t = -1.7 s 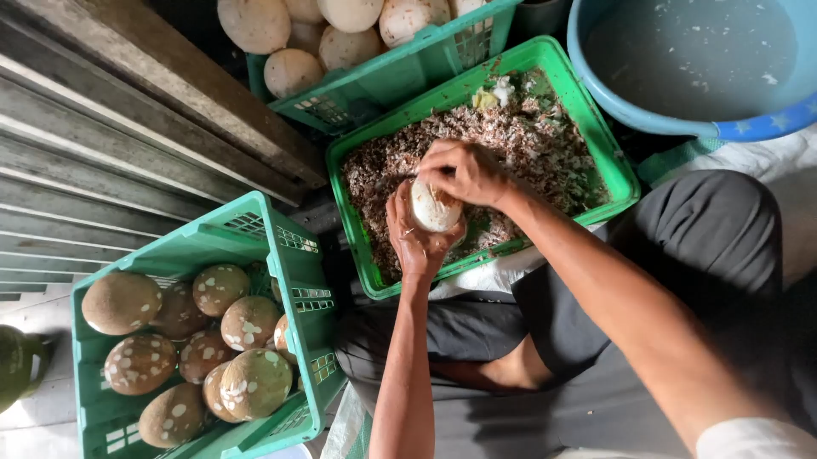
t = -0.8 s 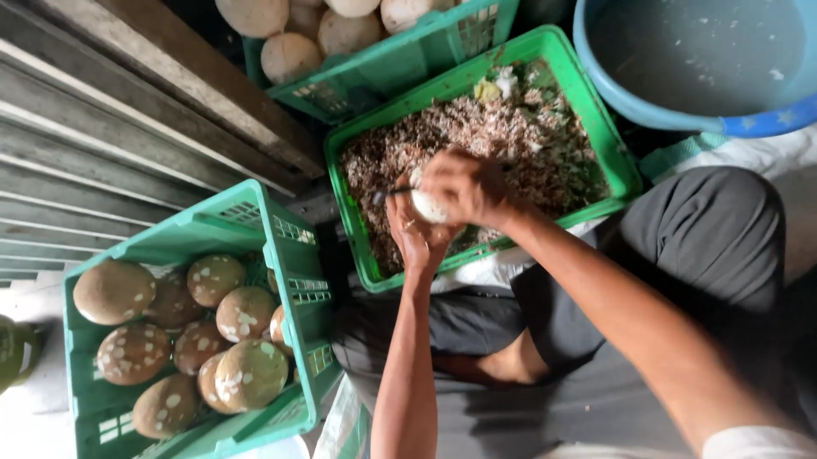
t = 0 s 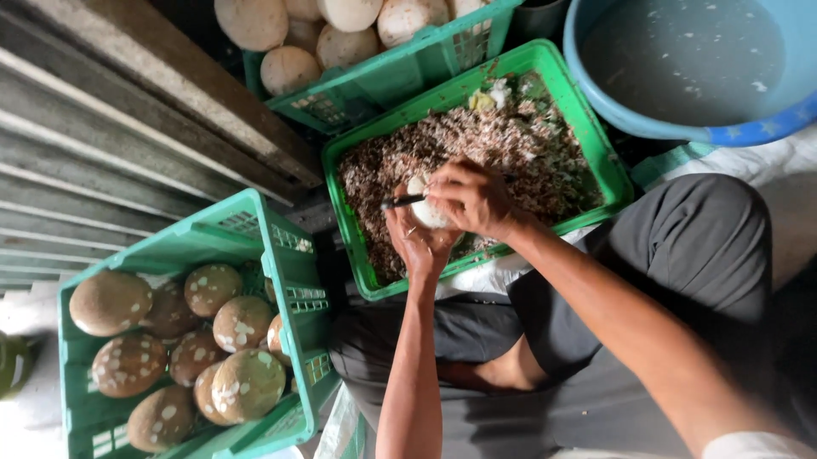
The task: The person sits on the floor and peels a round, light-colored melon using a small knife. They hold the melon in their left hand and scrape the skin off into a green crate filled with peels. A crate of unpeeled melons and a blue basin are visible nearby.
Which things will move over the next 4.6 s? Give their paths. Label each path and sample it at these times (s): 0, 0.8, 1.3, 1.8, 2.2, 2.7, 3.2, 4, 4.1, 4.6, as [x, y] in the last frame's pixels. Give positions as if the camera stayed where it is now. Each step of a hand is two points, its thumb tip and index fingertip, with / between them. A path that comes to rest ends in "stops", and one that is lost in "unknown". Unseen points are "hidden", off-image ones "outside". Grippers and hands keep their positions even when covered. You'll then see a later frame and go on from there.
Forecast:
small dark knife: [408, 200] [444, 175] [413, 201] [422, 182] [416, 200] [414, 202] [418, 197] [431, 190] [437, 186] [431, 167]
left hand: [468, 220]/[407, 183] [456, 232]/[436, 178] [419, 186]/[431, 183] [437, 225]/[422, 191] [457, 220]/[439, 179] [462, 220]/[437, 173] [446, 219]/[421, 166] [464, 237]/[427, 171] [467, 238]/[427, 174] [457, 237]/[427, 179]
right hand: [433, 195]/[431, 192] [451, 180]/[454, 181] [436, 199]/[437, 204] [438, 181]/[438, 185] [432, 197]/[432, 195] [434, 200]/[434, 203] [431, 198]/[434, 198] [447, 194]/[446, 194] [447, 192]/[445, 192] [442, 175]/[442, 177]

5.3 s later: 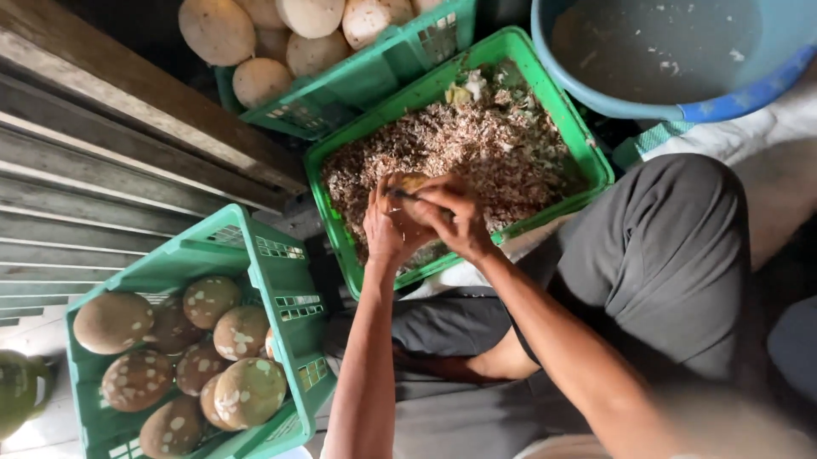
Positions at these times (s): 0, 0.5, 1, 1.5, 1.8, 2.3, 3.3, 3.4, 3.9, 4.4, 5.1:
small dark knife: [411, 196] [433, 175] [416, 172] [427, 180] [434, 175] [442, 168] [460, 152] [457, 154] [425, 184] [410, 177] [410, 173]
right hand: [412, 203]/[412, 197] [432, 176]/[430, 176] [418, 180]/[423, 178] [429, 187]/[432, 181] [438, 185]/[442, 177] [408, 191]/[410, 194] [464, 168]/[461, 167] [458, 168]/[456, 166] [425, 196]/[424, 193] [414, 185]/[415, 187] [423, 180]/[421, 181]

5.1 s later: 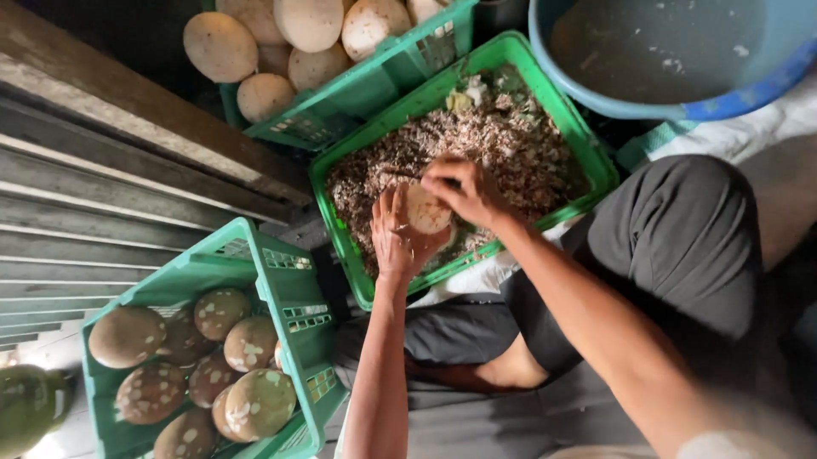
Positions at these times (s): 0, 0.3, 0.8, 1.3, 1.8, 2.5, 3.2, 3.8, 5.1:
small dark knife: [410, 177] [407, 184] [409, 179] [406, 187] [394, 193] [399, 188] [414, 176] [433, 170] [436, 180]
left hand: [449, 234]/[406, 184] [451, 235]/[405, 186] [447, 239]/[409, 185] [455, 230]/[408, 181] [431, 231]/[399, 188] [441, 243]/[406, 192] [456, 226]/[404, 187] [449, 229]/[402, 182] [451, 229]/[432, 178]
right hand: [422, 184]/[421, 185] [419, 190]/[418, 186] [413, 183]/[411, 184] [416, 192]/[414, 190] [415, 195]/[411, 194] [421, 185]/[423, 191] [429, 184]/[431, 183] [438, 180]/[436, 179] [444, 190]/[443, 188]

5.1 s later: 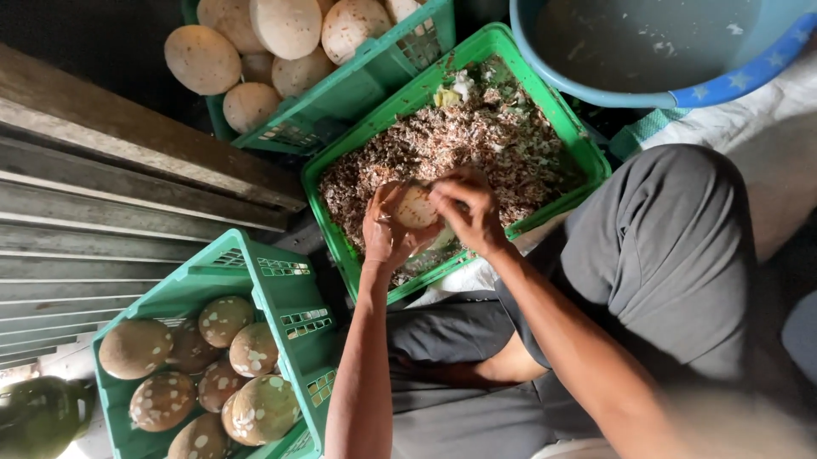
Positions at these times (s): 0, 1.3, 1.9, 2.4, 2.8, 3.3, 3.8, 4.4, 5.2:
small dark knife: [420, 184] [420, 184] [408, 187] [412, 181] [436, 156] [433, 172] [399, 182] [406, 182] [420, 176]
left hand: [440, 231]/[418, 181] [425, 237]/[403, 185] [425, 226]/[408, 179] [421, 232]/[410, 181] [443, 225]/[416, 182] [445, 222]/[409, 182] [438, 227]/[403, 180] [438, 232]/[409, 189] [443, 226]/[406, 182]
right hand: [429, 193]/[428, 192] [423, 193]/[423, 190] [417, 194]/[419, 188] [423, 187]/[420, 182] [444, 172]/[440, 173] [438, 181]/[436, 180] [411, 185]/[414, 182] [420, 187]/[420, 186] [427, 185]/[426, 184]

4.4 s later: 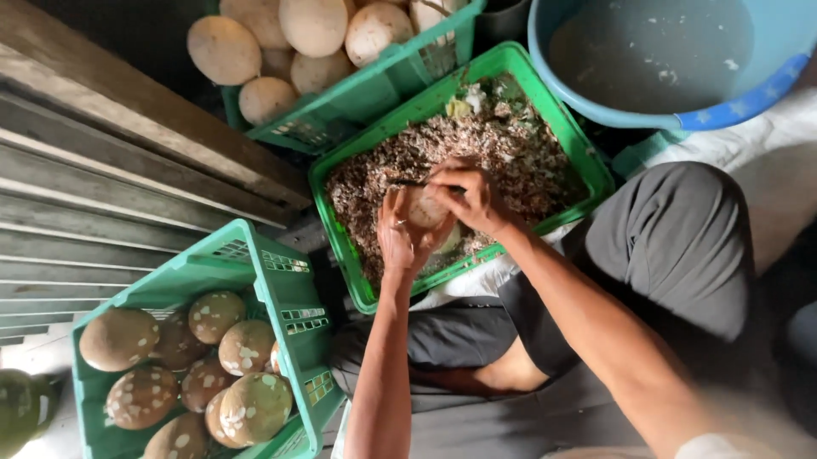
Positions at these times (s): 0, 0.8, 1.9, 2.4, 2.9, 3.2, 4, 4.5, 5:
small dark knife: [414, 182] [428, 177] [427, 183] [430, 181] [446, 166] [443, 168] [418, 172] [434, 174] [434, 173]
left hand: [440, 234]/[414, 190] [446, 228]/[414, 182] [451, 230]/[415, 181] [427, 227]/[411, 181] [449, 245]/[431, 179] [453, 231]/[418, 181] stops
right hand: [427, 188]/[427, 187] [435, 187]/[433, 186] [437, 191]/[436, 185] [432, 192]/[432, 188] [450, 182]/[446, 182] [450, 180]/[445, 180] [425, 179]/[426, 176] [442, 181]/[439, 175] [445, 180]/[442, 179]

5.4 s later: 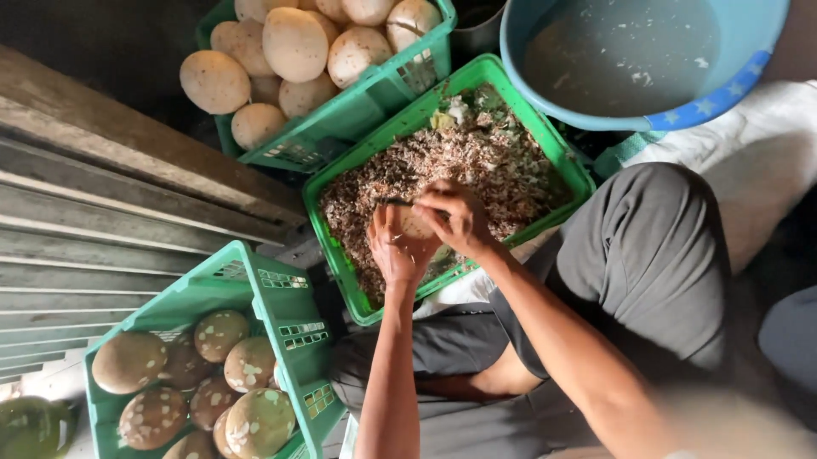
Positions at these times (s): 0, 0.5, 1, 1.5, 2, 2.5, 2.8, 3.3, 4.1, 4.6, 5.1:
small dark knife: [403, 203] [409, 194] [441, 161] [419, 191] [403, 181] [405, 198] [398, 209] [410, 190] [428, 173] [414, 202] [419, 201]
left hand: [442, 239]/[404, 196] [437, 237]/[403, 198] [444, 242]/[390, 190] [440, 236]/[404, 198] [438, 233]/[403, 195] [423, 231]/[398, 199] [437, 242]/[401, 194] [439, 235]/[406, 199] [445, 242]/[413, 189] [434, 227]/[413, 193] [435, 224]/[410, 190]
right hand: [413, 209]/[416, 206] [415, 198]/[415, 196] [449, 178]/[447, 176] [427, 198]/[425, 198] [420, 198]/[421, 193] [416, 205]/[416, 205] [411, 217]/[411, 213] [416, 201]/[417, 196] [434, 185]/[433, 187] [426, 206]/[426, 203] [430, 203]/[428, 197]

